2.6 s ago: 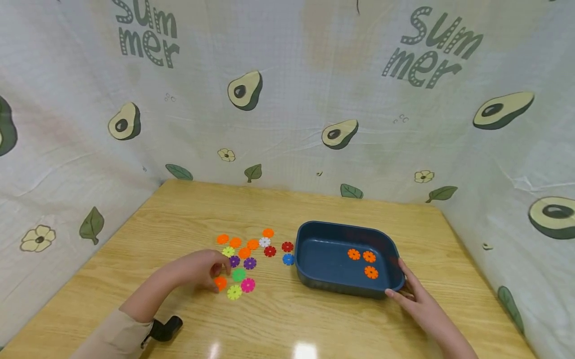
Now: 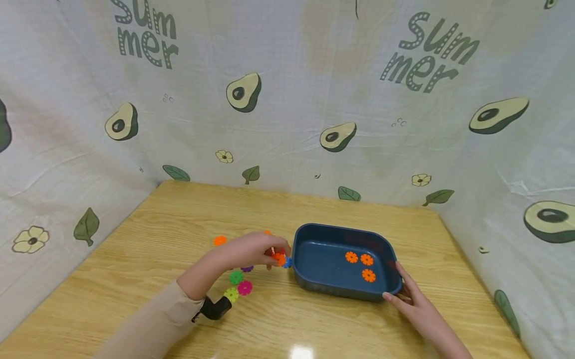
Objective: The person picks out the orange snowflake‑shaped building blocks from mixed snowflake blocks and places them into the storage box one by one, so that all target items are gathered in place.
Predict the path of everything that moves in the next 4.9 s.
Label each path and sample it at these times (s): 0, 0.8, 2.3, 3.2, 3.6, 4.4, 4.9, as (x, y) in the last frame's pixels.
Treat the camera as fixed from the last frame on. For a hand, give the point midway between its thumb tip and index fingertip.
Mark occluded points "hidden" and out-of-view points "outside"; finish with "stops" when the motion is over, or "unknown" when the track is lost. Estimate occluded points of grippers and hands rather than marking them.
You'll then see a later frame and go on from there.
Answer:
orange snowflake block: (279, 258) (319, 248) (354, 251) (354, 263) (353, 268) (352, 271) (349, 272)
left hand: (284, 267) (325, 256) (359, 253) (360, 266) (359, 271) stops

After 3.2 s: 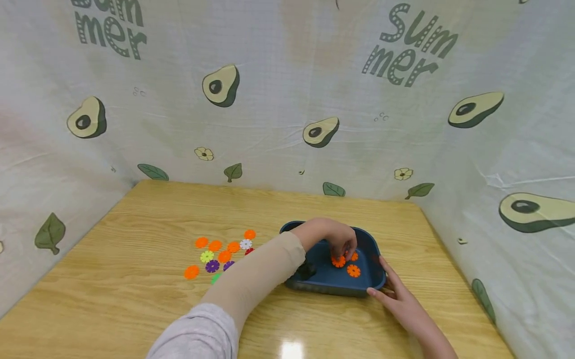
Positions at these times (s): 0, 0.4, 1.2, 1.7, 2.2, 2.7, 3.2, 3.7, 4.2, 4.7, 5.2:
left hand: (344, 263) (344, 267) (342, 272) (346, 270) (348, 264) (335, 268) (305, 272) (263, 271) (231, 273) (206, 277) (191, 277)

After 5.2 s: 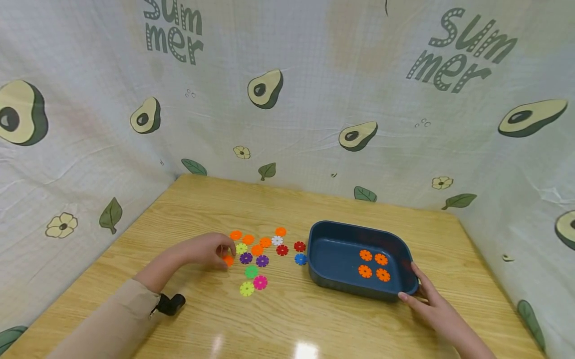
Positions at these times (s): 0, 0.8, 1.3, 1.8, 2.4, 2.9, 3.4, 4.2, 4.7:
orange snowflake block: (227, 261) (226, 262) (228, 262) (229, 262) (235, 258) (268, 252) (298, 249) (337, 240) (351, 239)
left hand: (229, 267) (228, 267) (226, 268) (228, 270) (237, 265) (270, 260) (301, 257) (342, 244) (356, 242)

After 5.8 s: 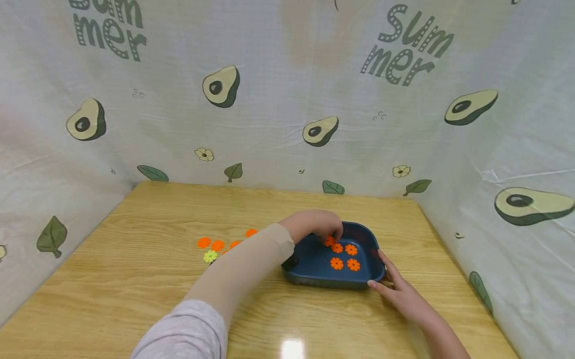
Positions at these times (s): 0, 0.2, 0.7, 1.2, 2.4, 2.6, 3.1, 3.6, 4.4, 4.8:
left hand: (333, 246) (331, 246) (330, 249) (328, 249) (332, 247) (332, 245) (317, 248) (288, 254) (238, 253) (217, 252)

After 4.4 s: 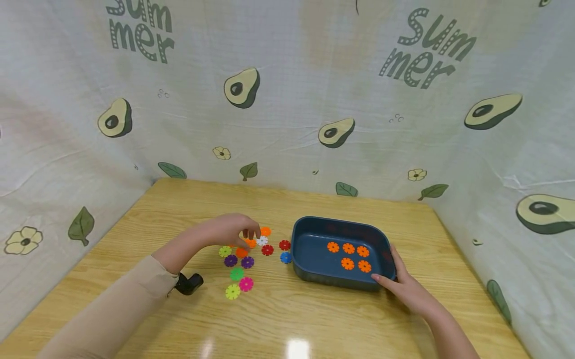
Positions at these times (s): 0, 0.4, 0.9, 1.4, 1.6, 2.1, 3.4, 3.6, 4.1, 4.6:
orange snowflake block: (221, 238) (221, 238) (221, 238) (220, 237) (220, 237) (220, 237) (221, 238) (222, 238) (230, 235) (253, 235)
left hand: (253, 249) (234, 248) (219, 244) (220, 242) (219, 241) (219, 242) (220, 243) (221, 245) (231, 241) (254, 243)

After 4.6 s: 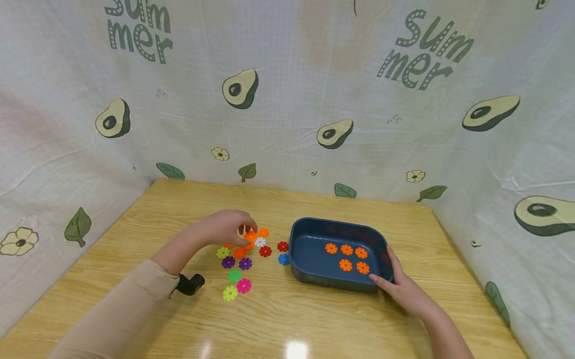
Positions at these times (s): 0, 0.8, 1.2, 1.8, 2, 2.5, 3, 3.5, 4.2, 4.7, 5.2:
orange snowflake block: (251, 236) (292, 239) (308, 240) (326, 241) (329, 244) (336, 247) (335, 248) (335, 254) (334, 259) (329, 259) (330, 261)
left hand: (251, 244) (294, 247) (311, 247) (328, 248) (332, 250) (340, 254) (340, 252) (339, 258) (337, 263) (337, 265) (332, 259)

